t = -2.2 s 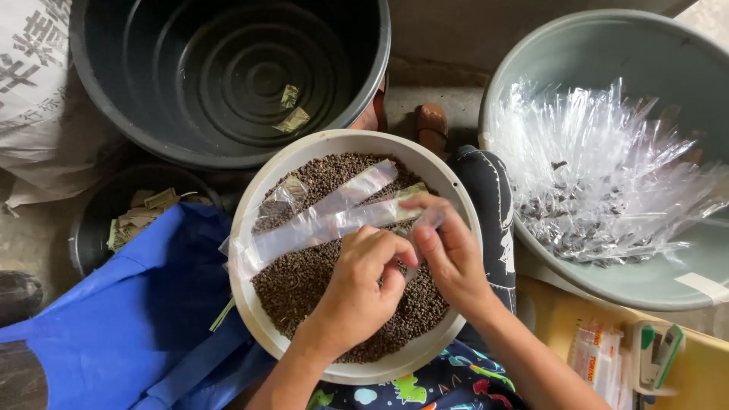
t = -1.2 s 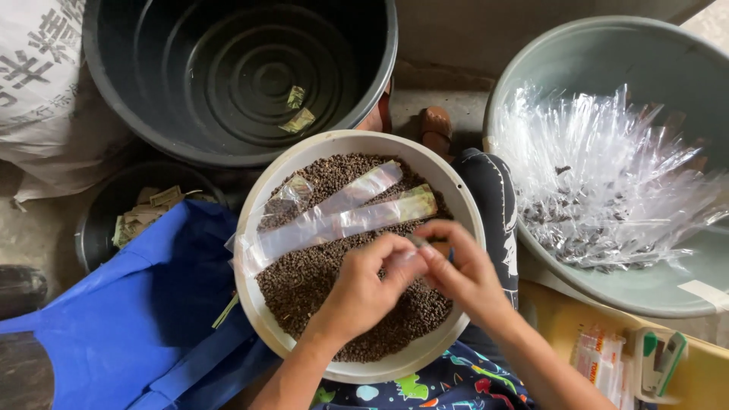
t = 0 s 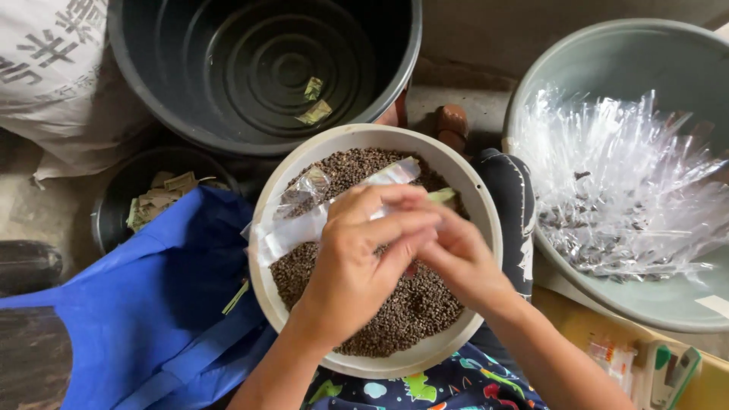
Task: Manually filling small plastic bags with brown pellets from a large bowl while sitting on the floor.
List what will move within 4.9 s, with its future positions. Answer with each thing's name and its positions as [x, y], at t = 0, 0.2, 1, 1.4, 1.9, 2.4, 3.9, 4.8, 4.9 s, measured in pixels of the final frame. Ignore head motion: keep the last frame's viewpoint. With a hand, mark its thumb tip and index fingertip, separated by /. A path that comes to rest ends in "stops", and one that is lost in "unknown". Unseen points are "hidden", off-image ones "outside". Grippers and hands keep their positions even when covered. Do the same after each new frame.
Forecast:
small blue spoon: hidden [394, 220] [495, 203] [474, 245] [452, 290] [461, 218] hidden hidden hidden
narrow clear plastic bag: [399, 216] [371, 284] [389, 315] [429, 235] [408, 242] [429, 242] [391, 200] [588, 201] [592, 197]
left hand: [432, 238]/[442, 225] [366, 349]/[322, 333] [422, 261]/[392, 223] [470, 297]/[444, 209] [400, 244]/[413, 221] [418, 243]/[420, 256] [355, 146]/[357, 146] [443, 211]/[446, 209] [436, 204]/[449, 200]
right hand: [412, 242]/[398, 208] [385, 236]/[379, 235] [493, 204]/[469, 196] [427, 257]/[434, 258] [421, 290]/[414, 280] [432, 224]/[449, 223] [429, 257]/[419, 252] [577, 213]/[607, 196] [609, 200]/[611, 192]

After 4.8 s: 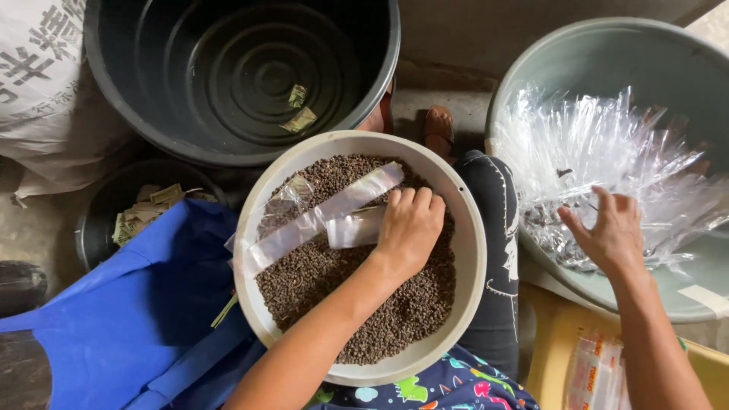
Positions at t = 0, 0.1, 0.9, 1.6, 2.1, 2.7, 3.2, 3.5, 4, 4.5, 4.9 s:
small blue spoon: hidden hidden [370, 262] hidden hidden [427, 244] hidden hidden hidden [408, 235] [402, 281]
narrow clear plastic bag: [355, 230] [347, 232] [331, 302] [363, 255] [424, 232] [391, 250] [400, 262] [382, 231] hidden hidden hidden
narrow clear plastic bag: hidden hidden hidden hidden hidden hidden hidden hidden [358, 228] [386, 229] [390, 226]
left hand: [430, 212]/[433, 210] [422, 205]/[436, 201] [329, 326]/[267, 302] [394, 268]/[354, 243] [376, 225]/[382, 232] [387, 240]/[382, 228] [417, 278]/[407, 257] [332, 175]/[335, 177] [424, 216]/[433, 216] [396, 234]/[395, 234] [391, 244]/[400, 241]
right hand: [565, 208]/[593, 190] [594, 195]/[597, 186] [362, 267]/[362, 277] [391, 287]/[381, 280] [455, 231]/[456, 239] [398, 247]/[399, 247] [420, 253]/[416, 218] [426, 291]/[429, 295] [594, 209]/[611, 195] [400, 228]/[398, 231] [402, 266]/[399, 209]

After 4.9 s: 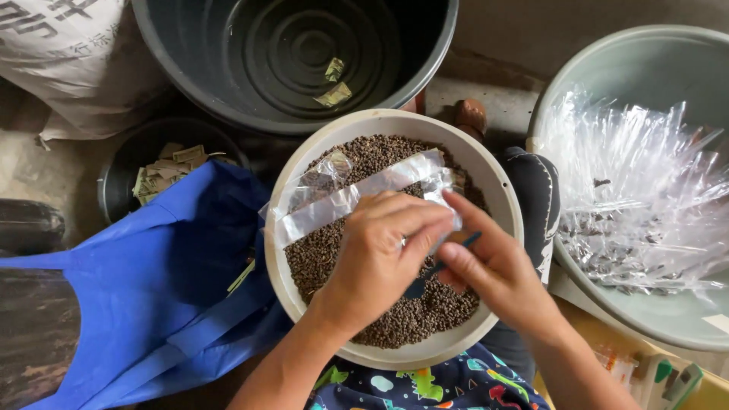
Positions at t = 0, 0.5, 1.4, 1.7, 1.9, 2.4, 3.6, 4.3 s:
small blue spoon: [442, 264] [411, 235] [476, 222] [438, 257] [451, 234] [420, 251] [642, 202] hidden
narrow clear plastic bag: [442, 205] [390, 293] [416, 254] [417, 255] [412, 238] [401, 284] [415, 235] [432, 253]
left hand: [450, 222]/[461, 219] [406, 318]/[338, 291] [426, 230]/[432, 214] [434, 235]/[434, 199] [440, 248]/[409, 180] [435, 325]/[350, 274] [411, 239]/[419, 250] [404, 242]/[426, 219]
right hand: [445, 248]/[445, 191] [403, 241]/[398, 253] [455, 228]/[435, 225] [437, 250]/[421, 210] [429, 248]/[419, 246] [414, 258]/[412, 268] [600, 202]/[602, 192] [438, 285]/[444, 286]

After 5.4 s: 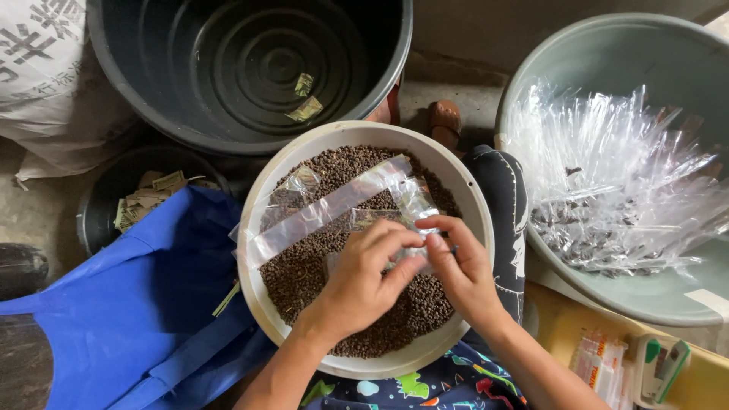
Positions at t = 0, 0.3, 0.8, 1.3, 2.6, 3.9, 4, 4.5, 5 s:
small blue spoon: hidden hidden [579, 232] hidden [378, 233] [461, 261] [534, 191] [478, 231] [440, 258]
narrow clear plastic bag: [417, 251] [416, 249] [497, 174] hidden hidden hidden hidden hidden hidden
narrow clear plastic bag: hidden hidden hidden [401, 177] [378, 277] [421, 252] [447, 220] [421, 229] [410, 264]
left hand: [421, 252]/[424, 246] [400, 230]/[400, 225] [399, 134]/[398, 146] [402, 181]/[400, 181] [365, 299]/[340, 286] [449, 292]/[426, 218] [401, 264]/[404, 279] [400, 254]/[412, 247] [407, 281]/[407, 257]
right hand: [431, 239]/[419, 226] [432, 254]/[429, 260] [557, 218]/[553, 218] [507, 197]/[513, 188] [371, 262]/[355, 252] [416, 277]/[410, 259] [497, 185]/[499, 191] [431, 225]/[416, 205] [413, 269]/[406, 262]

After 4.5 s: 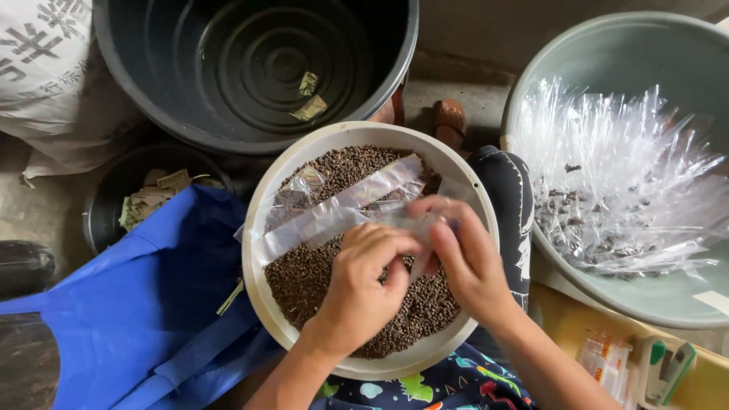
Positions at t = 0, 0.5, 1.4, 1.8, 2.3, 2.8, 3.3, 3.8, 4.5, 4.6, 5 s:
small blue spoon: [481, 235] [443, 262] [550, 247] [570, 221] [398, 239] [409, 246] [423, 256] [425, 244] [427, 231] [427, 229] [451, 244]
narrow clear plastic bag: [424, 233] [413, 269] [465, 215] hidden hidden hidden hidden hidden hidden hidden hidden
narrow clear plastic bag: hidden hidden hidden [399, 211] [368, 271] [352, 312] [374, 304] [394, 267] [415, 246] [410, 231] [410, 256]
left hand: [403, 258]/[416, 252] [410, 285]/[410, 262] [410, 210]/[409, 199] [411, 227]/[413, 226] [369, 305]/[335, 298] [359, 348]/[289, 325] [417, 314]/[394, 285] [410, 282]/[382, 264] [391, 260]/[413, 249] [394, 260]/[413, 255] [402, 271]/[395, 258]
right hand: [435, 229]/[419, 209] [416, 273]/[409, 266] [526, 237]/[522, 233] [593, 196]/[560, 206] [387, 246]/[374, 232] [384, 254]/[373, 263] [426, 239]/[414, 255] [387, 284]/[373, 246] [424, 237]/[418, 231] [406, 236]/[416, 231] [430, 253]/[421, 259]

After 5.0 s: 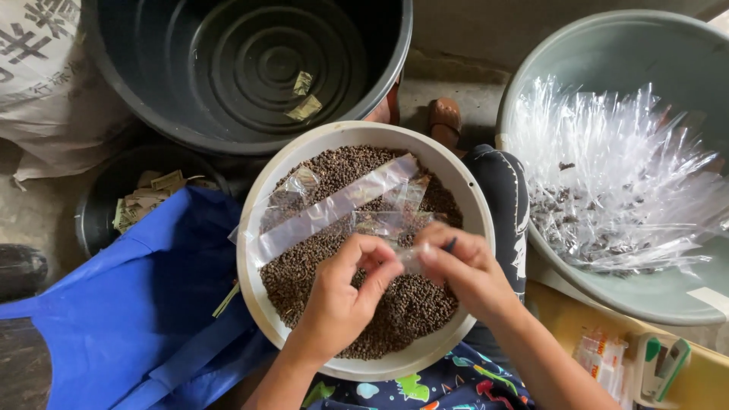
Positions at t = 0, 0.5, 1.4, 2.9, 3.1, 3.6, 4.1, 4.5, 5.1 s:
small blue spoon: [448, 246] [440, 294] [511, 219] [423, 253] [472, 218] [502, 223] [449, 253] [415, 271] [429, 282]
narrow clear plastic bag: [408, 257] [343, 212] hidden hidden hidden hidden hidden hidden hidden
narrow clear plastic bag: hidden [405, 205] [377, 216] [385, 294] [371, 265] [439, 248] [402, 255] [376, 259] [397, 289]
left hand: [400, 273]/[393, 260] [292, 162]/[294, 166] [446, 213]/[435, 197] [422, 305]/[402, 271] [407, 270]/[391, 248] [415, 283]/[425, 297] [385, 262]/[387, 237] [376, 248]/[375, 236] [391, 271]/[398, 269]
right hand: [427, 254]/[419, 260] [413, 286]/[414, 288] [523, 199]/[497, 208] [423, 240]/[418, 252] [473, 217]/[451, 211] [466, 222]/[459, 223] [411, 291]/[411, 291] [386, 286]/[383, 278] [407, 289]/[402, 310]

